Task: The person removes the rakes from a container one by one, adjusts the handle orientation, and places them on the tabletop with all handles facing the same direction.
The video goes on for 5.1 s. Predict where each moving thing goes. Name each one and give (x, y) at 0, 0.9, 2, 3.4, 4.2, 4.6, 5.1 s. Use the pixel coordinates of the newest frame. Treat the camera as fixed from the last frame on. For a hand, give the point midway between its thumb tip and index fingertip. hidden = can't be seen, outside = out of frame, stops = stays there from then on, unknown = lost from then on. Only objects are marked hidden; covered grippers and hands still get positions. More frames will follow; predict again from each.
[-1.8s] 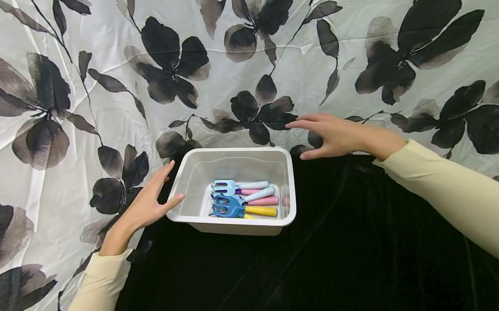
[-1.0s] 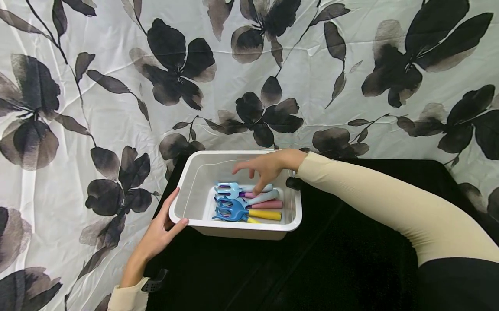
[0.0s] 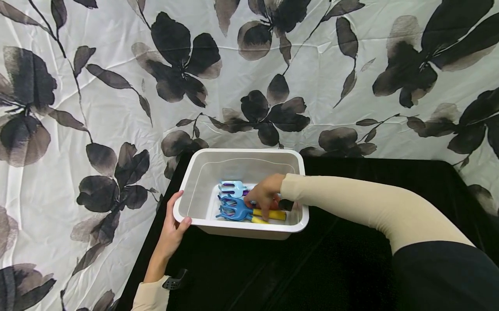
blue toy rake with yellow handle: (253, 212) (252, 213) (252, 175) (381, 156) (440, 184) (444, 191) (440, 193)
right hand: (264, 216) (264, 215) (265, 176) (388, 161) (447, 190) (454, 196) (448, 197)

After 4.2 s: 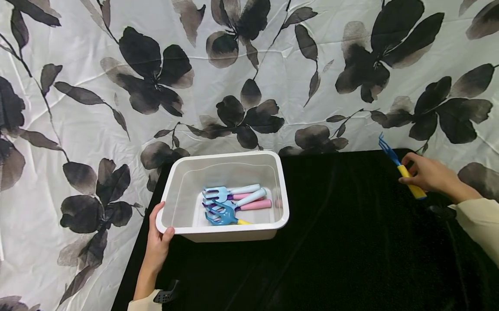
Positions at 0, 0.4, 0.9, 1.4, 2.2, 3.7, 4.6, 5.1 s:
blue toy rake with yellow handle: (402, 168) (406, 174) (404, 177) (399, 178) (399, 177) (393, 179) stops
right hand: (409, 173) (416, 179) (412, 181) (410, 182) (407, 179) (335, 122) (275, 133) (245, 154)

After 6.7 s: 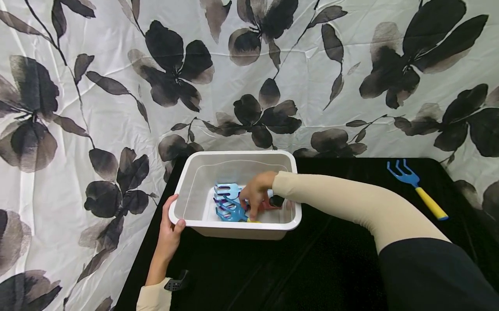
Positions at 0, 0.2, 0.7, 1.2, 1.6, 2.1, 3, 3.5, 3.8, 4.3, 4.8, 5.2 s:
blue toy rake with yellow handle: (248, 219) (248, 219) (248, 220) (245, 220) (242, 220) (243, 205) (273, 159) (316, 145) (343, 145) (375, 154) (387, 168) (394, 181)
right hand: (256, 217) (260, 221) (259, 227) (260, 227) (255, 224) (255, 207) (286, 164) (327, 149) (353, 149) (384, 157) (396, 173) (402, 185)

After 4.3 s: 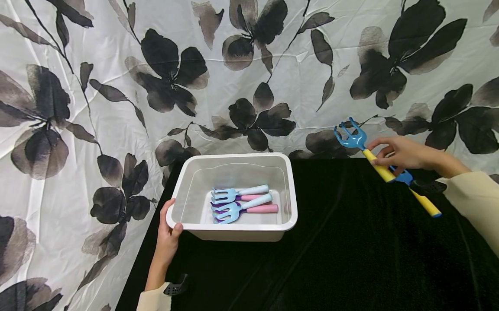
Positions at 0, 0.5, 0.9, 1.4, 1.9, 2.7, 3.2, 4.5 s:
blue toy rake with yellow handle: (366, 152) (379, 165) (386, 178) (387, 185) stops
right hand: (375, 155) (388, 170) (395, 182) (396, 190) (399, 193) (402, 190) unknown

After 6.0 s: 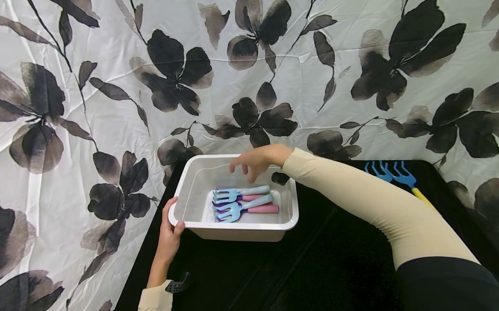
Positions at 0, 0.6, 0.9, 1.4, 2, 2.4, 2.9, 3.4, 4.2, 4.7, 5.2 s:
light blue toy rake: (242, 192) (242, 192) (242, 192) (241, 191) (241, 194) (240, 195) (238, 191) (236, 176) (261, 142) (297, 132) (331, 133)
right hand: (246, 179) (247, 188) (249, 190) (253, 193) (255, 193) (254, 196) (251, 192) (251, 178) (275, 146) (310, 138) (342, 140)

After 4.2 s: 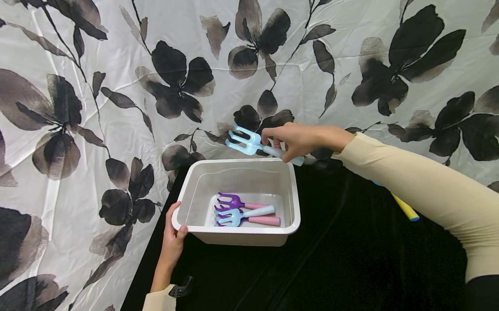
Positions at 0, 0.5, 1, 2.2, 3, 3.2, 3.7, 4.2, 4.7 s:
light blue toy rake: (264, 149) (299, 138) (333, 137) (367, 179) (370, 189) (369, 188) (370, 189) (371, 193) (370, 197)
right hand: (279, 153) (313, 144) (344, 144) (377, 184) (380, 196) (380, 195) (381, 196) (382, 199) (374, 179)

